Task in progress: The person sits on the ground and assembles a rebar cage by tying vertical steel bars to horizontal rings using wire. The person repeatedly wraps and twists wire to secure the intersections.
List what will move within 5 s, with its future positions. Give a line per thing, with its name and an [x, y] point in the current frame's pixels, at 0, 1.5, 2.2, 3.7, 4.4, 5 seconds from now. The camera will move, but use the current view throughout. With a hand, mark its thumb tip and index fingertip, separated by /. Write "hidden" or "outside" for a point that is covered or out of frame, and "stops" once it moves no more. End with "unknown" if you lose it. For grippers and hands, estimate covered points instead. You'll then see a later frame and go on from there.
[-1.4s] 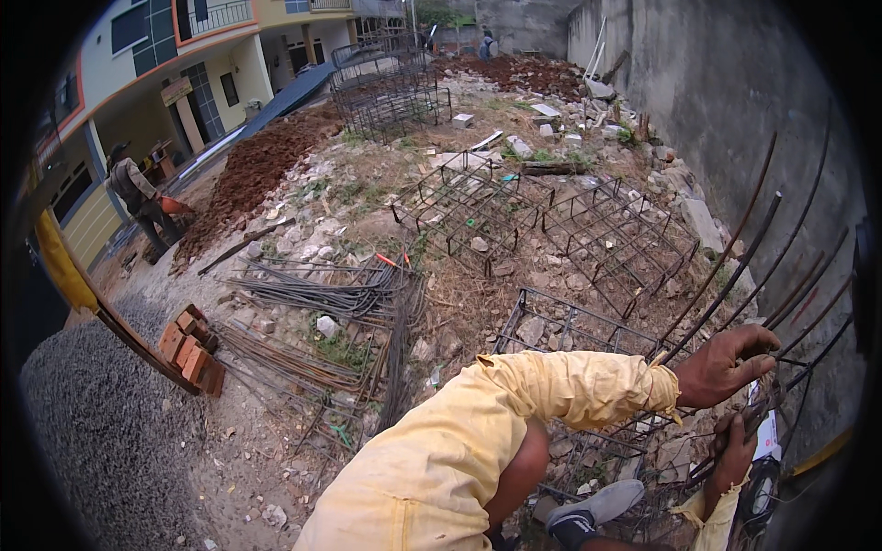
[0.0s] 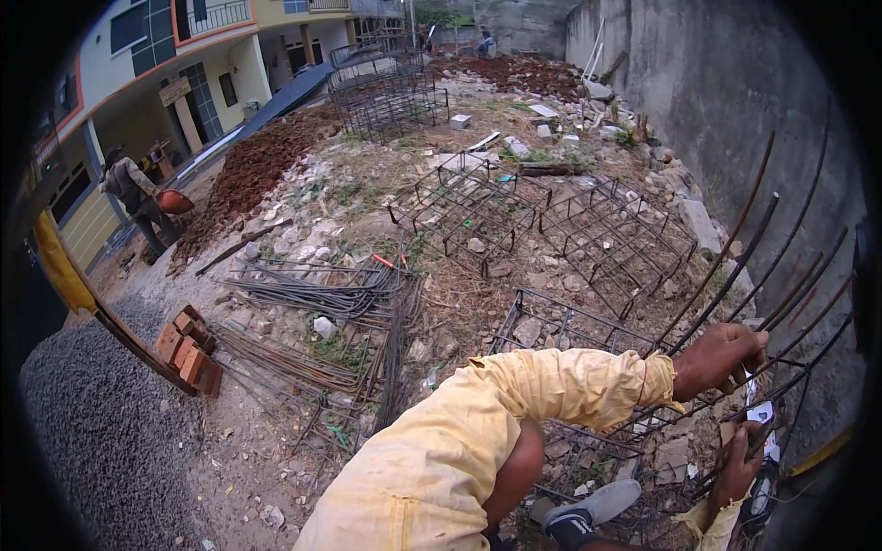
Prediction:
steel tying pincers: [741, 449] [669, 480] [649, 424] [640, 413] [648, 418] [653, 424]
left hand: [763, 335]/[755, 361] [663, 252]/[664, 258] [692, 342]/[686, 353] [697, 357]/[704, 359] [687, 371]/[696, 368] [677, 372]/[682, 364]
right hand: [741, 432]/[743, 425] [659, 483]/[661, 487] [650, 412]/[647, 418] [645, 392]/[655, 389] [651, 396]/[658, 394] [655, 401]/[659, 401]

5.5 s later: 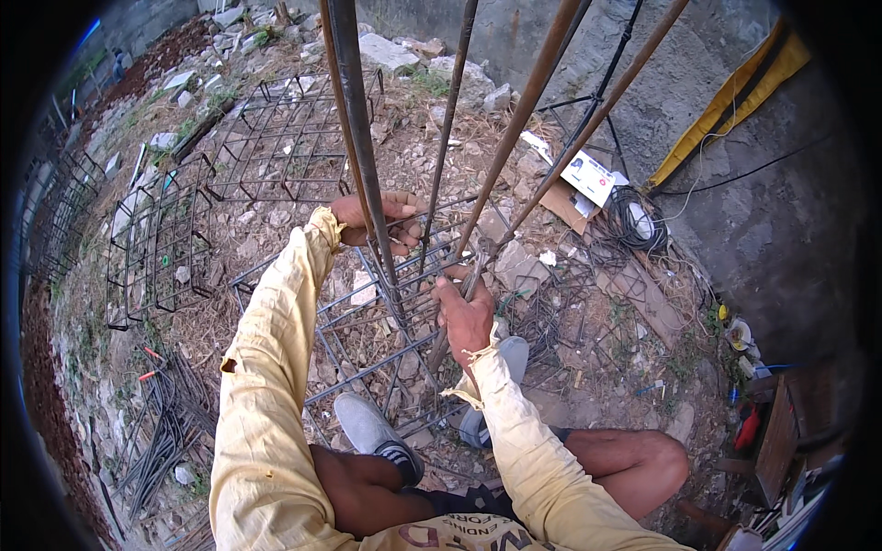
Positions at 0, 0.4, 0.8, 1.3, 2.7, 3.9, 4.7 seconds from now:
steel tying pincers: [459, 306] [453, 308] [453, 308] [454, 306] [445, 315] [447, 306] [447, 292]
left hand: [413, 215]/[423, 212] [403, 213]/[410, 200] [425, 198]/[429, 178] [416, 213]/[419, 211] [427, 203]/[433, 217] [429, 202]/[439, 211] [427, 202]/[439, 210]
right hand: [440, 283]/[445, 276] [437, 282]/[442, 275] [436, 284]/[441, 276] [437, 282]/[441, 275] [443, 292]/[439, 281] [429, 337]/[443, 287] [435, 323]/[449, 276]

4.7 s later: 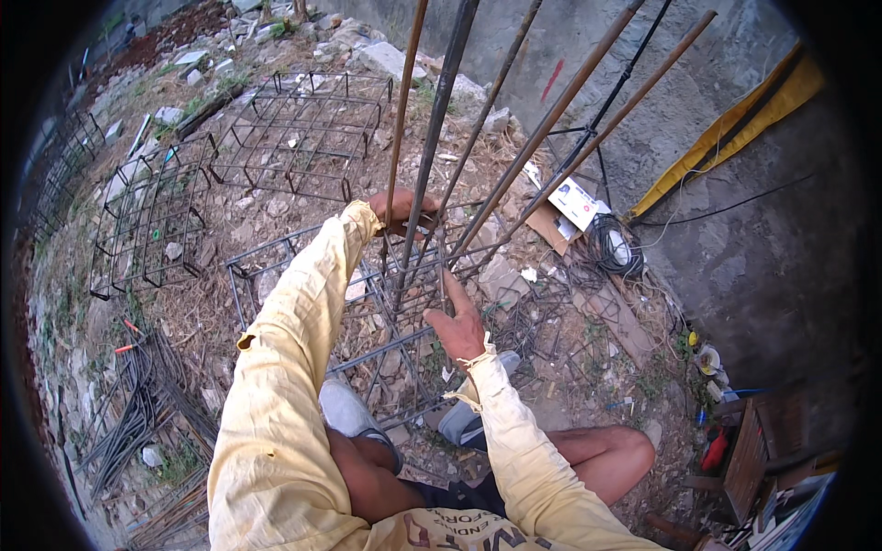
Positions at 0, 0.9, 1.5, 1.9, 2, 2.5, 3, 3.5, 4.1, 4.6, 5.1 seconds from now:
steel tying pincers: [445, 287] [446, 287] [450, 295] [444, 290] [443, 293] [431, 279] [417, 307] [432, 308] [423, 310] [419, 313] [427, 306]
left hand: [433, 204]/[442, 213] [435, 204]/[442, 215] [420, 227]/[436, 216] [426, 206]/[434, 213] [425, 207]/[434, 214] [427, 205]/[434, 212] [392, 87]/[465, 136] [392, 85]/[460, 141] [392, 89]/[453, 141] stops
right hand: [432, 313]/[447, 273] [435, 300]/[448, 264] [462, 277]/[427, 287] [441, 300]/[425, 294] [428, 303]/[429, 296] [446, 291]/[414, 293] [417, 303]/[408, 307] [428, 307]/[414, 312] [440, 299]/[418, 302] [422, 297]/[416, 285] [427, 298]/[424, 280]

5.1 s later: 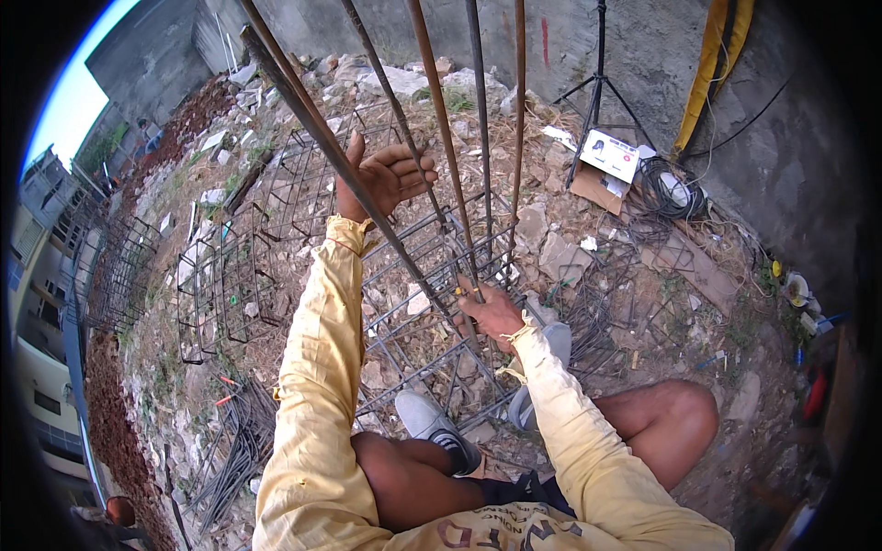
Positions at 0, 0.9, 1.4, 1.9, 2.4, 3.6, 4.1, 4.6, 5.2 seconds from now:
steel tying pincers: [466, 306] [469, 295] [463, 291] [470, 310] [466, 302] [490, 303] [484, 306] [485, 300] [481, 314]
left hand: [350, 135]/[417, 150] [343, 137]/[409, 153] [342, 135]/[409, 154] [348, 134]/[408, 155] [344, 135]/[407, 154] [365, 130]/[426, 156] [372, 126]/[433, 151] [376, 134]/[428, 152] [366, 130]/[427, 155]
right hand: [461, 299]/[460, 283] [459, 290]/[463, 272] [452, 286]/[469, 291] [459, 294]/[454, 307] [458, 300]/[469, 296] [487, 285]/[484, 291] [488, 276]/[478, 303] [474, 292]/[501, 273] [488, 289]/[465, 295]

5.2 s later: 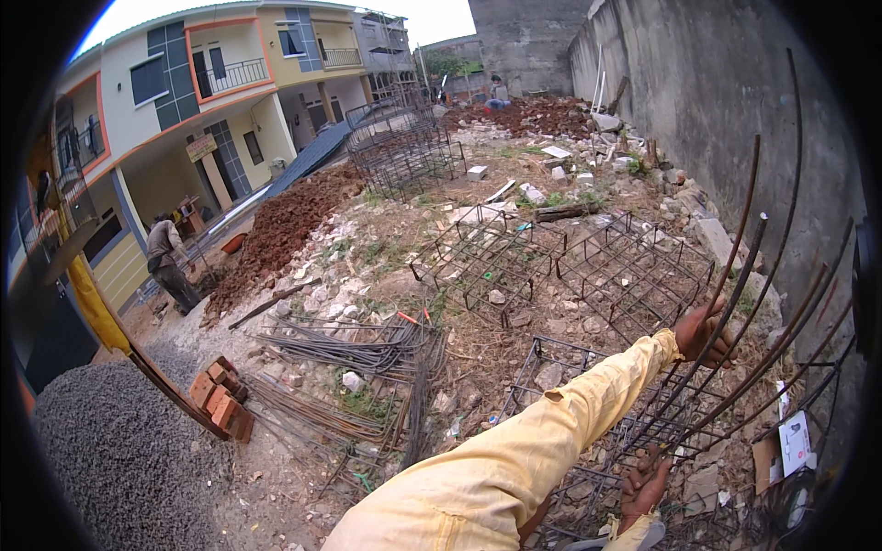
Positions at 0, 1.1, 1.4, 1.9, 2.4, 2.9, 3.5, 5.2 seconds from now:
steel tying pincers: [648, 468] [640, 466] [653, 470] [649, 473] [644, 479] [636, 481] [632, 444] [721, 382]
left hand: [719, 293]/[733, 343] [718, 294]/[729, 342] [719, 293]/[730, 342] [720, 295]/[731, 342] [673, 346]/[658, 367] [688, 443]/[666, 454] [660, 470]/[652, 465] [735, 398]/[732, 402]
right hand: [669, 458]/[653, 448] [655, 455]/[647, 452] [658, 455]/[677, 460] [675, 458]/[648, 451] [665, 467]/[644, 458] [666, 477]/[655, 465] [775, 426]/[767, 424] [697, 460]/[693, 463]

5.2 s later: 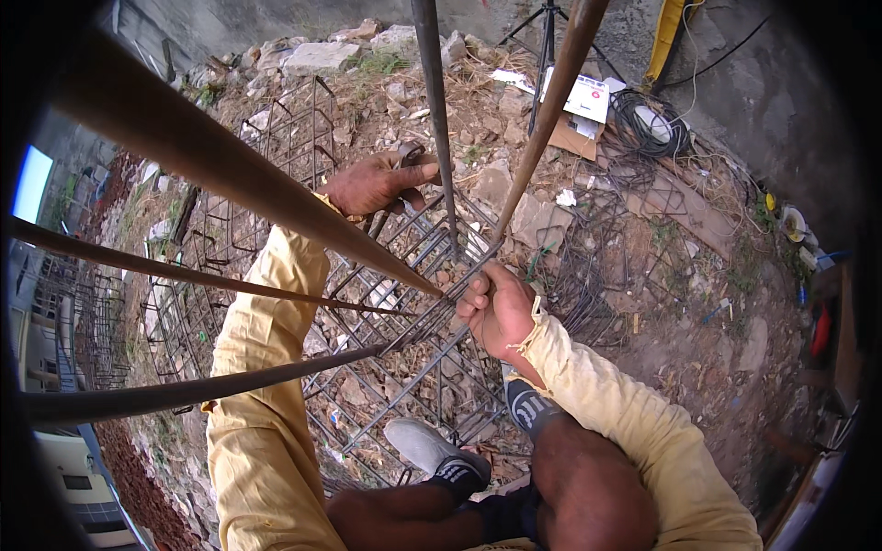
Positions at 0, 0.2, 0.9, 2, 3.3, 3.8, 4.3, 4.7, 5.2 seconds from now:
steel tying pincers: [395, 179] [403, 189] [377, 178] [397, 193] [363, 237] [376, 170] [376, 167] [330, 151] [369, 212]
left hand: [434, 171]/[441, 171] [445, 172]/[456, 176] [415, 151]/[411, 140] [458, 196]/[460, 185] [398, 200]/[403, 207] [415, 177]/[406, 165] [416, 180]/[415, 178] [391, 130]/[396, 121] [415, 182]/[421, 191]
right hand: [486, 260]/[485, 272] [487, 254]/[486, 260] [453, 256]/[447, 226] [446, 244]/[442, 207] [435, 245]/[445, 192] [439, 245]/[444, 189] [442, 243]/[451, 195] [446, 240]/[454, 192] [441, 246]/[448, 193]

